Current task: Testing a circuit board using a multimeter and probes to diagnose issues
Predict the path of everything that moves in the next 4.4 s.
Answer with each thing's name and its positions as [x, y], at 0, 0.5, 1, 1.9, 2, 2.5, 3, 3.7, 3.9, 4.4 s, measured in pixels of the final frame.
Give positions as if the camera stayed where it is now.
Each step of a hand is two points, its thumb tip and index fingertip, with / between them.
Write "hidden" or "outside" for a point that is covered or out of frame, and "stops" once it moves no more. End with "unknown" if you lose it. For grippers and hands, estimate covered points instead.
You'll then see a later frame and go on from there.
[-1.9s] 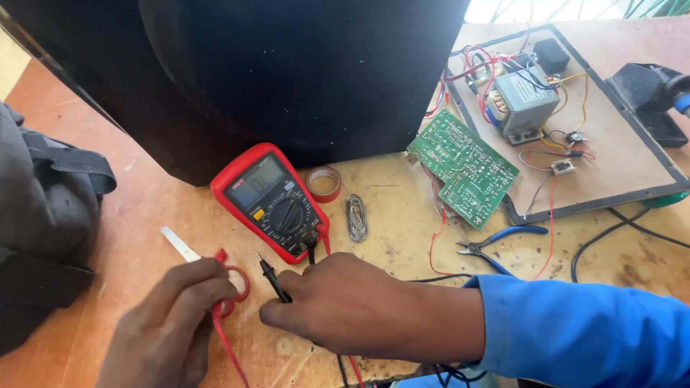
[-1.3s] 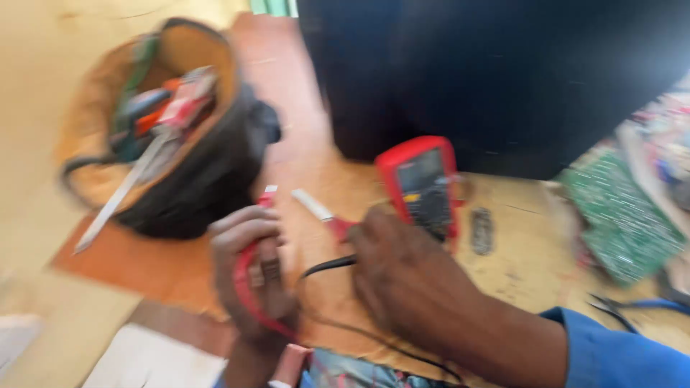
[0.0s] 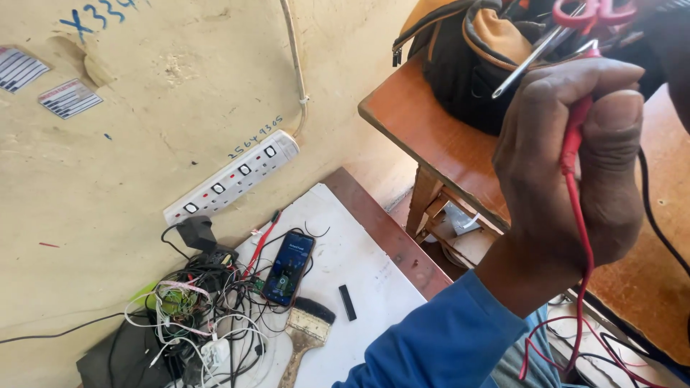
red multimeter probe: [579, 113] [671, 150] outside [342, 318] [341, 317] [330, 305] [325, 298] [344, 290] [357, 280] [364, 277]
black multimeter probe: hidden hidden outside [345, 300] [344, 298] [335, 291] [332, 286] [351, 282] [364, 277] [372, 273]
smartphone: [288, 268] [288, 268] [288, 268] [288, 268] [288, 268] [288, 268] [291, 252] [322, 251] stops
left hand: [617, 104]/[625, 76] [682, 151]/[688, 111] outside/[687, 187] [308, 281]/[287, 275] [307, 280]/[288, 276] [332, 297]/[321, 292] [299, 288]/[277, 284] [345, 290]/[314, 277] [347, 292]/[322, 275] [339, 290]/[301, 279]

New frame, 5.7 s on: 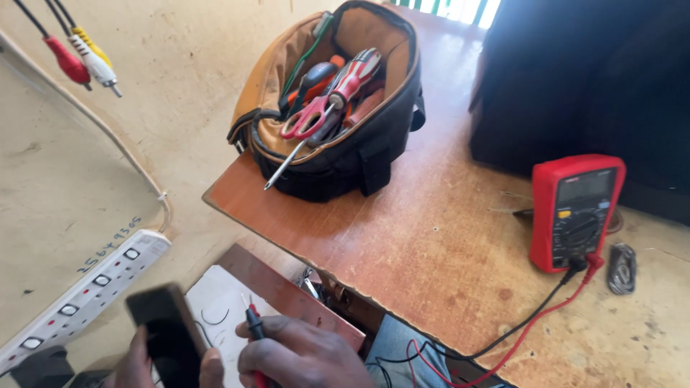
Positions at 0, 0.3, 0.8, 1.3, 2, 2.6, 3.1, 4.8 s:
red multimeter probe: [257, 350] [399, 319] [641, 311] outside outside outside outside hidden
black multimeter probe: [259, 336] [424, 317] [633, 319] outside outside outside outside hidden
smartphone: [170, 334] [346, 267] [394, 208] [416, 210] stops
left hand: [215, 350]/[150, 324] [382, 322]/[319, 231] [406, 244]/[369, 225] outside outside outside outside outside
right hand: [244, 369]/[249, 374] [377, 338]/[381, 323] [649, 370]/[620, 355] outside outside outside outside unknown

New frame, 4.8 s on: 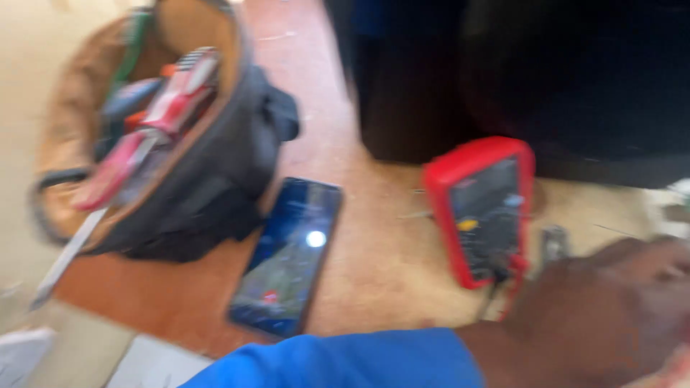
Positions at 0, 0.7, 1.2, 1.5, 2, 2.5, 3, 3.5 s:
left hand: [676, 338]/[686, 317] outside outside outside outside outside outside outside

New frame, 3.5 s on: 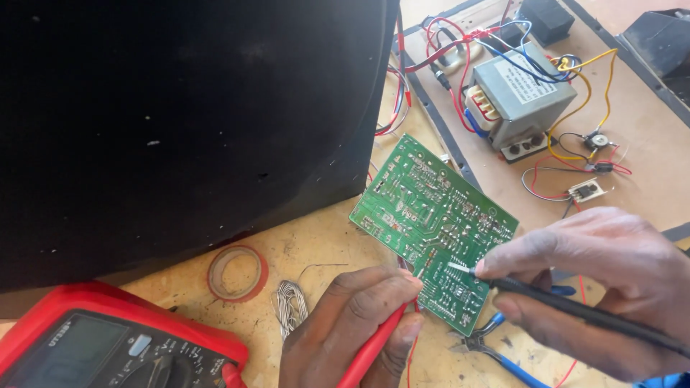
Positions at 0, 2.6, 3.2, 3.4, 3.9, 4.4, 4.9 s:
red multimeter probe: [374, 345] [396, 325] [390, 329] [391, 330] [394, 336] stops
black multimeter probe: [577, 309] [588, 325] [577, 306] [583, 312] [580, 315] [669, 285] [582, 309]
thin black and white wire: hidden [474, 275] [468, 260] [470, 268] [471, 271] [521, 287] [481, 293]
left hand: [414, 312]/[421, 282] [434, 304]/[437, 280] [435, 300]/[434, 277] [435, 302]/[435, 278] [437, 308]/[439, 284] [433, 308]/[437, 286] [437, 318]/[434, 292]
right hand: [495, 304]/[477, 273] [501, 316]/[493, 317] [494, 306]/[481, 300] [497, 311]/[485, 306] [501, 313]/[487, 310] [589, 284]/[552, 268] [514, 307]/[488, 304]

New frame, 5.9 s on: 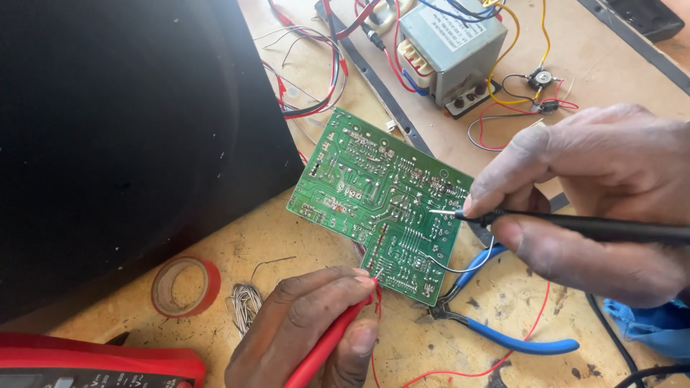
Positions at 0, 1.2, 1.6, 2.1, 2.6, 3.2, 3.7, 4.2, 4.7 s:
red multimeter probe: [331, 337] [323, 348] [310, 342] [319, 342] [332, 337] [350, 343] [367, 299] [340, 283] [337, 282]
black multimeter probe: [577, 226] [591, 140] [568, 183] [528, 284] [471, 248] [484, 165] [470, 157] [550, 239] [524, 217]
green circuit board: [383, 202] [383, 202] [383, 202] [383, 202] [383, 202] [394, 178] [389, 165] stops
thin black and white wire: [474, 266] [488, 237] [587, 319] stops
left hand: [367, 311]/[372, 284] [360, 306]/[370, 285] [346, 306]/[357, 281] [358, 307]/[367, 282] [371, 312]/[378, 284] [385, 323]/[393, 289] [399, 287]/[410, 258] [385, 266]/[390, 237] [383, 265]/[385, 235]
right hand: [492, 229]/[466, 218] [511, 142]/[508, 114] [490, 184]/[483, 149] [570, 310]/[519, 291] [422, 337]/[431, 234] [423, 276]/[441, 129] [442, 269]/[432, 131] [520, 253]/[485, 272] [479, 217]/[439, 176]

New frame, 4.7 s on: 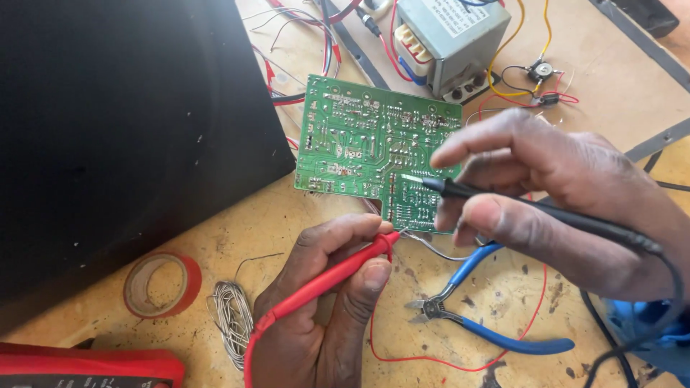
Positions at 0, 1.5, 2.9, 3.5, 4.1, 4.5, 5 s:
red multimeter probe: [329, 278] [381, 318] [380, 309] stops
black multimeter probe: [528, 211] [564, 237] [554, 243] [554, 245] stops
left hand: [378, 261]/[380, 228] [431, 289]/[431, 250] [423, 286]/[430, 250] stops
right hand: [481, 210]/[438, 167] [486, 242]/[465, 232] [477, 248]/[463, 239] [472, 252]/[474, 240] stops

